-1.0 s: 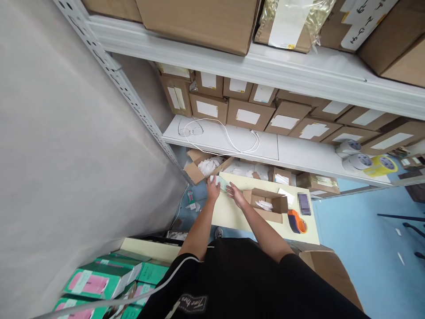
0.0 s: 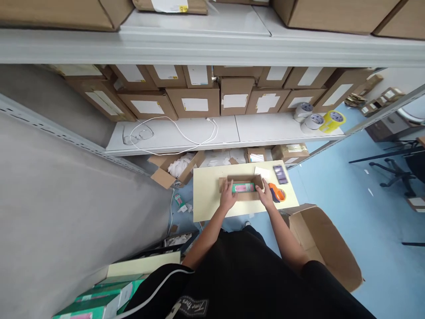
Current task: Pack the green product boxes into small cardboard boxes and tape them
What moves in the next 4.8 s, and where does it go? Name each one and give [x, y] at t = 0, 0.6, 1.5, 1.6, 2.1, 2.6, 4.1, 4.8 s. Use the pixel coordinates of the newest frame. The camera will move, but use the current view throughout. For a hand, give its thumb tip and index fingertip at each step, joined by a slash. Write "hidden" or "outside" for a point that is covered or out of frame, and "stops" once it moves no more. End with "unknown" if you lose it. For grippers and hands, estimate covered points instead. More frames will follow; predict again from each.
small brown cardboard box: [244, 187] [243, 185] [236, 258] [225, 289] outside outside outside [243, 220]
green product box: [242, 187] [242, 189] [236, 261] [227, 289] outside outside outside [242, 223]
white packing filler piece: hidden hidden hidden hidden hidden outside outside [250, 221]
left hand: [236, 192]/[232, 180] [239, 200]/[238, 196] [243, 294]/[242, 293] outside outside outside outside [241, 246]/[241, 246]
right hand: [256, 186]/[261, 178] [270, 198]/[270, 187] [254, 253]/[244, 236] [238, 290]/[225, 275] outside outside outside [268, 220]/[267, 203]

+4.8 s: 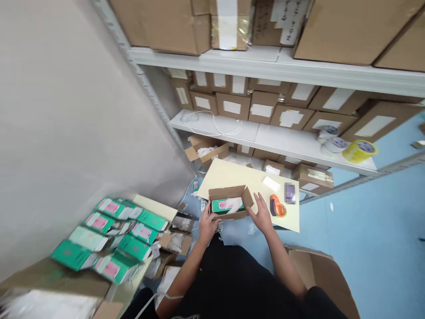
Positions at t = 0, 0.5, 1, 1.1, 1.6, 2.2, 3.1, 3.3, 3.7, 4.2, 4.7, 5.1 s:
small brown cardboard box: [229, 202] [241, 184] [239, 186] [240, 186] [239, 187] [243, 186] [255, 192] stops
green product box: [228, 206] [239, 183] [239, 182] [238, 182] [239, 184] [241, 183] hidden hidden hidden hidden hidden hidden
orange and blue tape dispenser: [277, 206] [277, 206] [277, 206] [277, 206] [277, 206] [277, 206] [274, 203] [274, 204] [274, 206] [275, 204] [264, 192] [266, 195]
white packing filler piece: [234, 205] [243, 187] hidden hidden hidden hidden hidden hidden hidden hidden hidden hidden
left hand: [218, 219]/[218, 219] [231, 190]/[231, 188] [226, 192]/[222, 177] [224, 189]/[224, 176] [228, 195]/[232, 187] [232, 184]/[237, 172] [251, 201]/[252, 188] [249, 203]/[252, 188] [247, 205]/[251, 188] [247, 206]/[251, 189] [247, 206]/[251, 189] [248, 203]/[252, 189]
right hand: [249, 207]/[254, 194] [252, 197]/[258, 186] [248, 205]/[256, 195] [250, 203]/[261, 196] [239, 200]/[246, 193] [251, 195]/[258, 197] [277, 205]/[278, 203] unknown

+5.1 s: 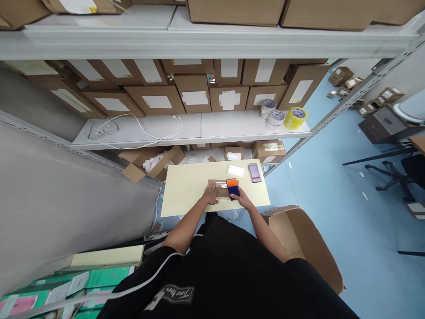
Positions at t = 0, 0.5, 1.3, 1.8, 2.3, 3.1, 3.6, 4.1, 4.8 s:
small brown cardboard box: [221, 189] [221, 189] [221, 189] [221, 189] [221, 189] [223, 190] [224, 190] [226, 189] [204, 188]
orange and blue tape dispenser: [233, 188] [231, 190] [232, 187] [234, 188] [233, 187] [232, 187] [232, 189] [260, 191] [209, 184]
left hand: [218, 203]/[219, 186] [228, 179]/[229, 179] [225, 177]/[225, 179] [199, 179]/[198, 181] [203, 185]/[201, 189] [209, 189]/[207, 190] [212, 184]/[212, 184] [214, 184]/[213, 184] [192, 180]/[194, 180]
right hand: [230, 195]/[232, 189] [229, 198]/[231, 192] [233, 190]/[238, 192] [233, 189]/[239, 190] [232, 188]/[236, 188] [231, 188]/[236, 188] [228, 190]/[234, 189] [257, 191]/[265, 192] [209, 183]/[214, 185]

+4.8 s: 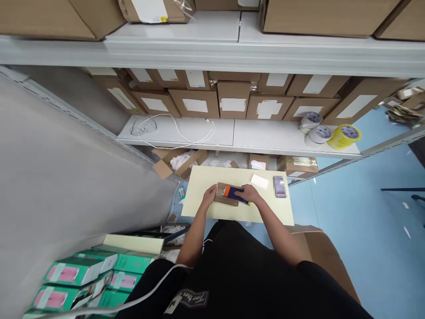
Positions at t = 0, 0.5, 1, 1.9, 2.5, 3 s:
small brown cardboard box: [227, 195] [245, 200] [258, 201] [243, 196] [252, 198] [237, 191]
orange and blue tape dispenser: [234, 193] [254, 199] [289, 218] [246, 195] [281, 210] [246, 191]
left hand: [217, 186]/[218, 185] [239, 192]/[235, 187] [252, 194]/[249, 188] [233, 189]/[229, 183] [242, 190]/[237, 183] [225, 181]/[224, 180]
right hand: [235, 193]/[240, 196] [253, 199]/[258, 202] [291, 219]/[296, 225] [245, 195]/[250, 195] [283, 211]/[289, 214] [247, 191]/[252, 192]

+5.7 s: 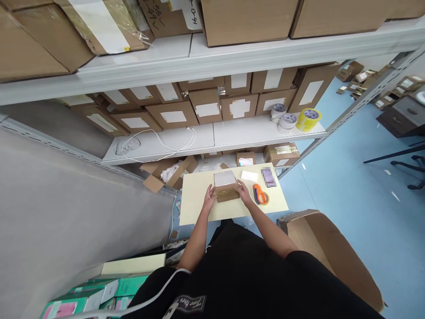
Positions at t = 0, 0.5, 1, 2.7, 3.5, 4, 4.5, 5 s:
folded stack of white labels: [250, 175] [250, 175] [250, 175] [248, 176] [247, 172] [246, 173] [239, 174] [244, 171]
right hand: [235, 186]/[235, 181] [236, 194]/[235, 189] [236, 190]/[234, 184] [249, 176]/[257, 177] [249, 176]/[249, 177] [249, 177]/[248, 170] [243, 170]/[244, 171] [246, 169]/[246, 171]

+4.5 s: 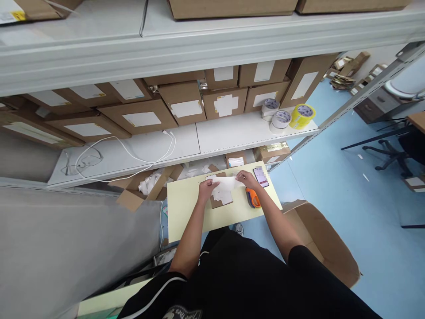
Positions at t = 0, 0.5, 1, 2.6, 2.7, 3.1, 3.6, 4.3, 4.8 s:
folded stack of white labels: [232, 182] [237, 178] [239, 178] [242, 181] stops
single white label: [221, 183] [225, 184] [225, 189] [238, 199] [239, 206] [229, 192] [230, 200] [236, 205] [243, 215]
right hand: [236, 178]/[237, 178] [240, 178]/[239, 179] [245, 179]/[245, 178] [244, 190]/[241, 193] [244, 193]/[243, 196] [245, 206]/[243, 205] [247, 212]/[245, 212] [250, 217]/[249, 217] [250, 218]/[249, 217]

